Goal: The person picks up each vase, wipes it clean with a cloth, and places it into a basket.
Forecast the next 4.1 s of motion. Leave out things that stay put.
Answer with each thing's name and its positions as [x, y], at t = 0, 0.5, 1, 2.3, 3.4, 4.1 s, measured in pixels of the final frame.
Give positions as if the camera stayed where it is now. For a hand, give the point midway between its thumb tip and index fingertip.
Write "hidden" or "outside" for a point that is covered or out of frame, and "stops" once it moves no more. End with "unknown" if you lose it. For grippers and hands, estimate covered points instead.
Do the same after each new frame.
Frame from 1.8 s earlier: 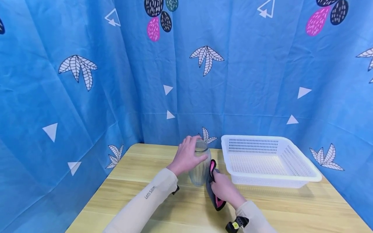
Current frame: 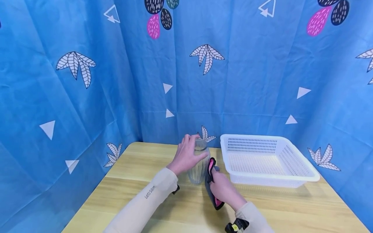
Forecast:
gray and pink cloth: [212, 184] [213, 161] [213, 164] [213, 161] [210, 184] [212, 158]
right hand: [209, 176] [209, 156] [209, 159] [210, 155] [207, 177] [208, 155]

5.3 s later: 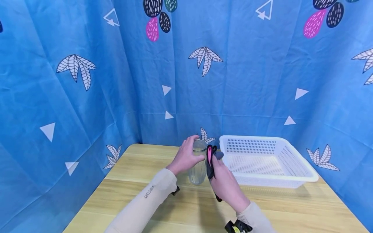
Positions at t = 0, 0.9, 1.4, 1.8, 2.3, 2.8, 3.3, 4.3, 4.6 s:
gray and pink cloth: [212, 168] [211, 181] [212, 182] [211, 161] [211, 169] [210, 185] [210, 166] [210, 184] [211, 184]
right hand: [208, 164] [207, 177] [208, 175] [207, 157] [208, 167] [207, 180] [207, 163] [207, 179] [209, 177]

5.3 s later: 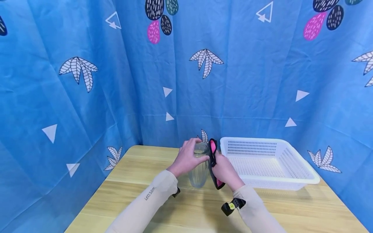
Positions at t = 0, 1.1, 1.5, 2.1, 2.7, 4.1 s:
gray and pink cloth: [214, 164] [213, 176] [212, 161] [211, 182] [211, 181] [212, 184]
right hand: [209, 160] [209, 172] [208, 157] [208, 180] [209, 176] [209, 180]

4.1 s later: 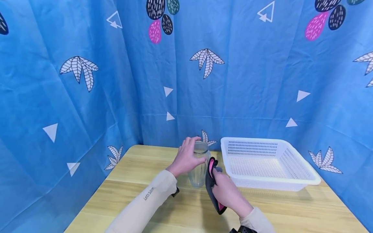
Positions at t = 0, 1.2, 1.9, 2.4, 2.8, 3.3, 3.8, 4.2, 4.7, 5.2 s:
gray and pink cloth: [212, 184] [211, 187] [213, 167] [215, 163] [213, 180] [213, 182] [214, 160] [214, 174] [212, 187] [214, 162]
right hand: [209, 180] [208, 183] [209, 160] [211, 157] [210, 178] [210, 177] [212, 156] [211, 171] [209, 182] [211, 158]

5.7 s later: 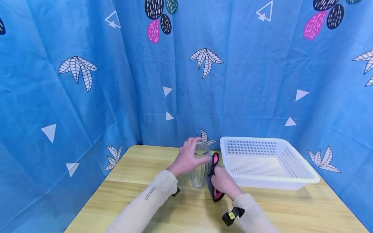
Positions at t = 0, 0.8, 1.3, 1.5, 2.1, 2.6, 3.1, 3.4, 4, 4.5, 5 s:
gray and pink cloth: [214, 177] [212, 170] [213, 166] [212, 176] [211, 181] [210, 156] [212, 183] [212, 188] [212, 158] [213, 175] [210, 184]
right hand: [210, 175] [209, 166] [209, 161] [208, 172] [209, 176] [208, 152] [208, 180] [208, 182] [210, 153] [209, 174] [207, 177]

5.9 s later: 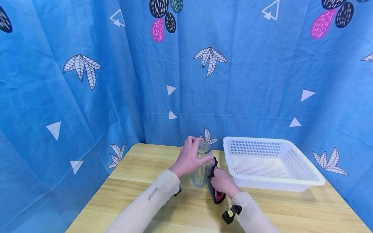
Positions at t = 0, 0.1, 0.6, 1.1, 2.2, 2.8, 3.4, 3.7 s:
gray and pink cloth: [214, 181] [215, 183] [212, 183] [213, 160] [215, 173] [216, 163] [214, 186] [212, 184]
right hand: [211, 178] [210, 179] [208, 175] [209, 156] [212, 169] [212, 159] [210, 182] [210, 178]

